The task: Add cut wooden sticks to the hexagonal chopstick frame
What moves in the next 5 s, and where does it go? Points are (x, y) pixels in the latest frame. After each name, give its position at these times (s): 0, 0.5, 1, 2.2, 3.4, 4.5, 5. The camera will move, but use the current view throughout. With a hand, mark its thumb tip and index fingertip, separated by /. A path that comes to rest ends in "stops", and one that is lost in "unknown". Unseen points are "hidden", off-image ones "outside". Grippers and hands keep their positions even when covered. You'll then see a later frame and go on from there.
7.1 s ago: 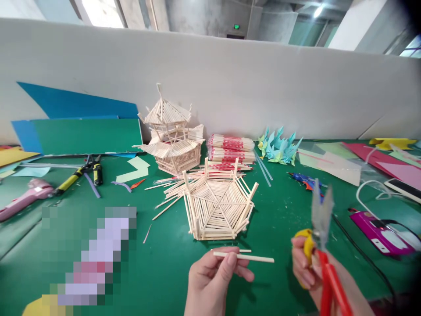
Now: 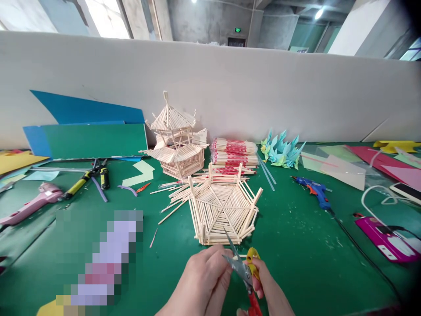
left hand: (232, 264)/(241, 279) (229, 260)/(239, 276) (230, 259)/(241, 272) (231, 267)/(242, 267) (232, 259)/(242, 268) (234, 275)/(238, 284) (243, 274)/(249, 287)

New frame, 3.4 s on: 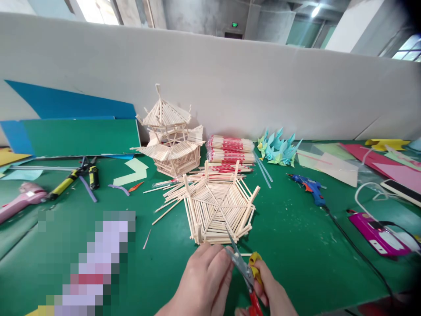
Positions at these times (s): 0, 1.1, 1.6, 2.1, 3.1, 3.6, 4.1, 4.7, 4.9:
scissors with red and yellow handles: (249, 276) hidden hidden (258, 283) (287, 223) stops
short wooden stick: hidden hidden hidden hidden (231, 266) (229, 253) (215, 240) (225, 233) (225, 230)
left hand: (229, 263)/(239, 272) (231, 279)/(236, 288) (240, 279)/(247, 291) (253, 285)/(249, 307) (236, 264)/(238, 275) (230, 265)/(237, 261) (217, 240)/(224, 245) (224, 233)/(230, 233) (223, 229)/(230, 231)

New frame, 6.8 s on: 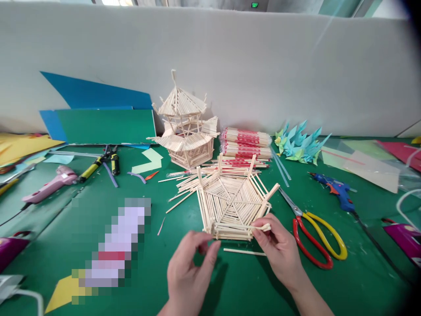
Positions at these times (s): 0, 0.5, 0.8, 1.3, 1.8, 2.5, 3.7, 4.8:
left hand: (217, 243)/(215, 240) (217, 225)/(224, 227) (217, 226)/(222, 229) (219, 225)/(222, 225) stops

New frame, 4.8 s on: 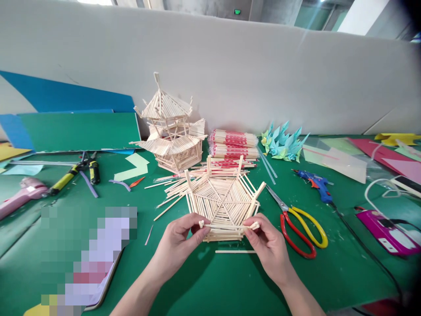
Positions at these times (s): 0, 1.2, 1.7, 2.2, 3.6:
left hand: (208, 228)/(209, 230) (209, 226)/(210, 231) (208, 227)/(208, 233) (209, 227)/(209, 233) (216, 250)/(228, 244)
right hand: (248, 231)/(244, 229) (247, 231)/(243, 230) (248, 231)/(241, 231) (247, 231)/(241, 231) (311, 218)/(309, 214)

